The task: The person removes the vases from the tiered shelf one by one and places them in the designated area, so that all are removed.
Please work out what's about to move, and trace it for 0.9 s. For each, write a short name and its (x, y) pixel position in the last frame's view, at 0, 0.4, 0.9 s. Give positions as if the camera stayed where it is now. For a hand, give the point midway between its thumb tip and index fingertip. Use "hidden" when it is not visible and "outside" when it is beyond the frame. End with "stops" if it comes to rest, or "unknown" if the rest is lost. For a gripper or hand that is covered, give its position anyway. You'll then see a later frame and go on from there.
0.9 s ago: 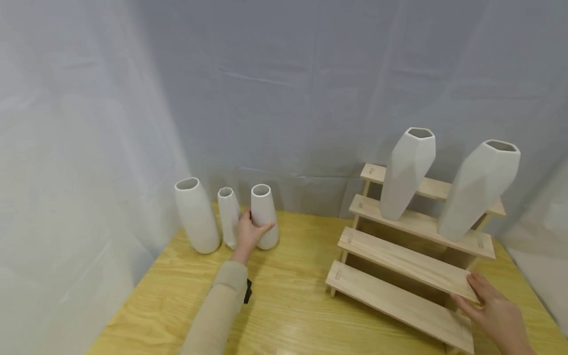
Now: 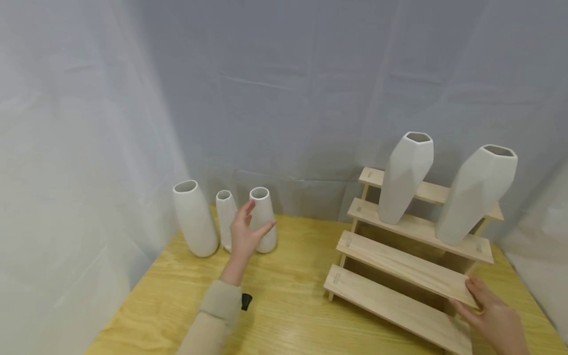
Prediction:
left hand: (258, 210) (286, 206) (315, 196)

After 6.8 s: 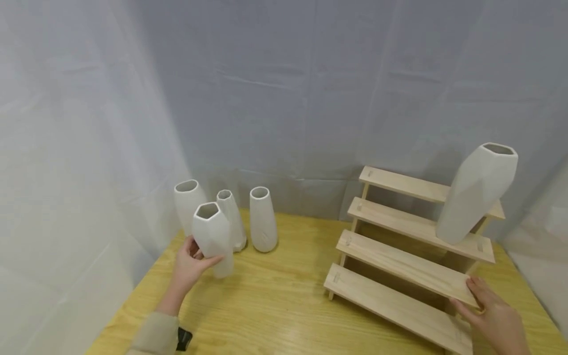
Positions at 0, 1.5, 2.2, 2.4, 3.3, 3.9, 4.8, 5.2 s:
white faceted vase with pentagonal mouth: (214, 239) (200, 248) (198, 247) stops
left hand: (210, 242) (195, 247) (194, 247) (193, 247) (184, 244) (168, 228) (229, 210) (279, 204)

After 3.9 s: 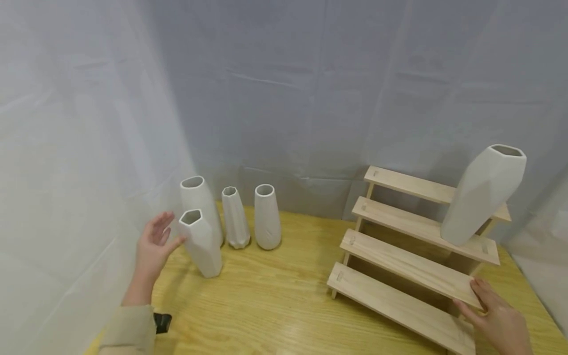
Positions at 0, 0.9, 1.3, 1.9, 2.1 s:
left hand: (174, 223) (235, 207) (284, 202) (353, 192) (371, 190)

